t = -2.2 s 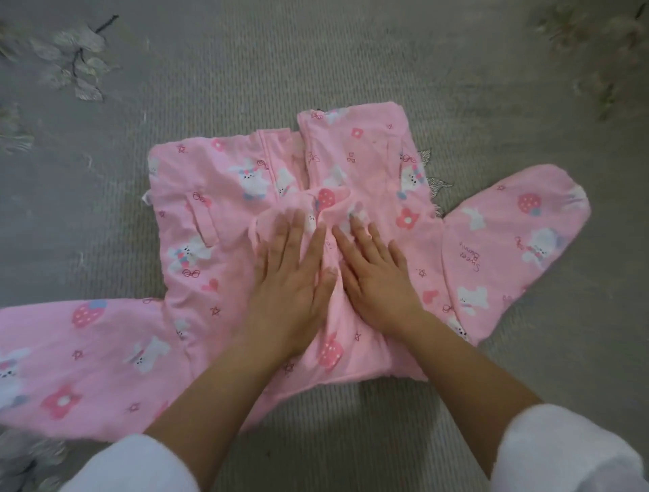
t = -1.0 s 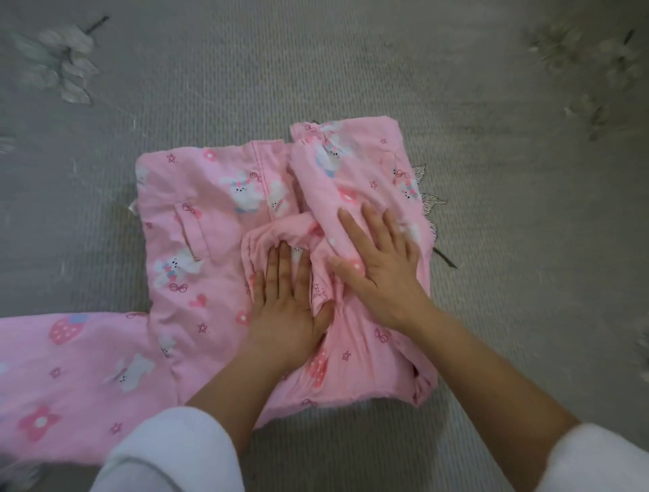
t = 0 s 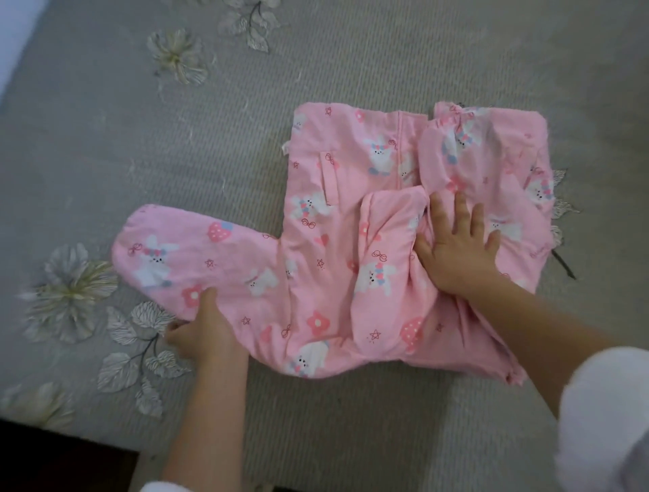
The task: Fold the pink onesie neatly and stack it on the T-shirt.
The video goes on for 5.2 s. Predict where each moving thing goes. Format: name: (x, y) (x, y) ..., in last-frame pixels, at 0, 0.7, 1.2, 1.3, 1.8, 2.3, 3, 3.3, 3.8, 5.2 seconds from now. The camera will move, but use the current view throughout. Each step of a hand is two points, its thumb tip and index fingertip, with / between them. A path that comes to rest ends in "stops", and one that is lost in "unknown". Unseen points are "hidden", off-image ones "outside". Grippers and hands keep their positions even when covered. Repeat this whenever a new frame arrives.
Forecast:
pink patterned onesie: (406, 243) (410, 248) (417, 246) (413, 247) (412, 253) (443, 315) (439, 291) (429, 282) (419, 284) hidden
left hand: (216, 290)/(197, 312) (393, 266)/(388, 221) (405, 265)/(421, 212) (413, 265)/(432, 218) (401, 267)/(432, 252) (319, 244)/(349, 263) (402, 283)/(400, 238) (386, 259)/(375, 215) (351, 235)/(300, 200) unknown
right hand: (416, 230)/(436, 193) (415, 246)/(432, 209) (437, 362)/(454, 286) (422, 400)/(433, 309) (454, 338)/(430, 302) (504, 328)/(485, 317) (494, 294)/(502, 255) (491, 251)/(496, 216) (501, 266)/(573, 265) unknown

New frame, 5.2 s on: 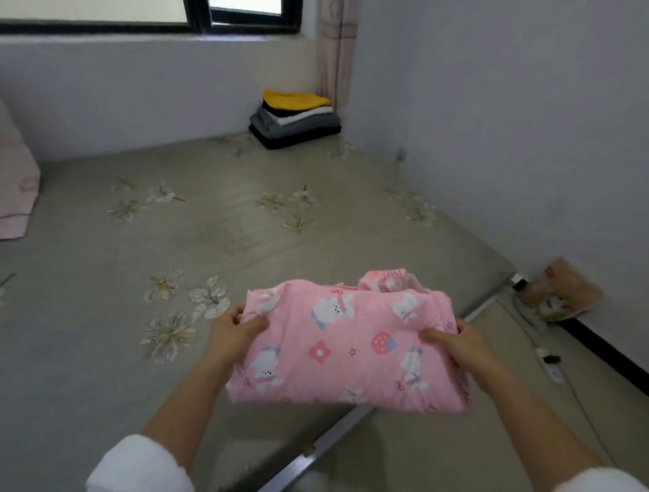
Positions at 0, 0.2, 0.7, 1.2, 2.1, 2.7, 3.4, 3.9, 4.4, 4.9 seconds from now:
pink patterned onesie: (350, 343) (426, 339) (511, 278) (576, 224) (569, 158) (511, 124) (435, 98) (372, 85) (333, 75) (306, 76)
left hand: (265, 323)/(260, 312) (343, 312)/(337, 301) (441, 246)/(436, 236) (521, 196)/(517, 188) (532, 154)/(522, 149) (482, 124)/(477, 121) (421, 98)/(418, 94) (358, 86)/(352, 84) (313, 68)/(310, 66) (282, 54)/(275, 57)
right hand: (421, 336)/(431, 330) (504, 336)/(512, 329) (584, 288)/(592, 282) (637, 233)/(646, 229) (607, 154)/(612, 158) (531, 115)/(534, 115) (444, 93)/(446, 94) (381, 78)/(381, 77) (341, 68)/(338, 70) (319, 74)/(317, 81)

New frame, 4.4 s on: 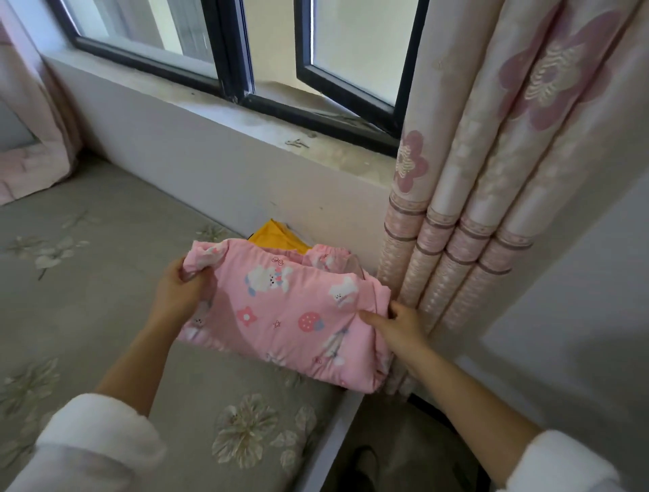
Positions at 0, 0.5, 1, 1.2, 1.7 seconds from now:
pink patterned onesie: (287, 312) (277, 258) (285, 259) (281, 267) (280, 278)
left hand: (207, 270)/(210, 259) (237, 192)/(227, 190) (268, 229)/(265, 218) (271, 243)/(260, 232) (269, 254)/(257, 245)
right hand: (360, 310)/(366, 303) (338, 269)/(344, 276) (317, 268)/(325, 236) (294, 282)/(299, 256) (290, 293)/(294, 269)

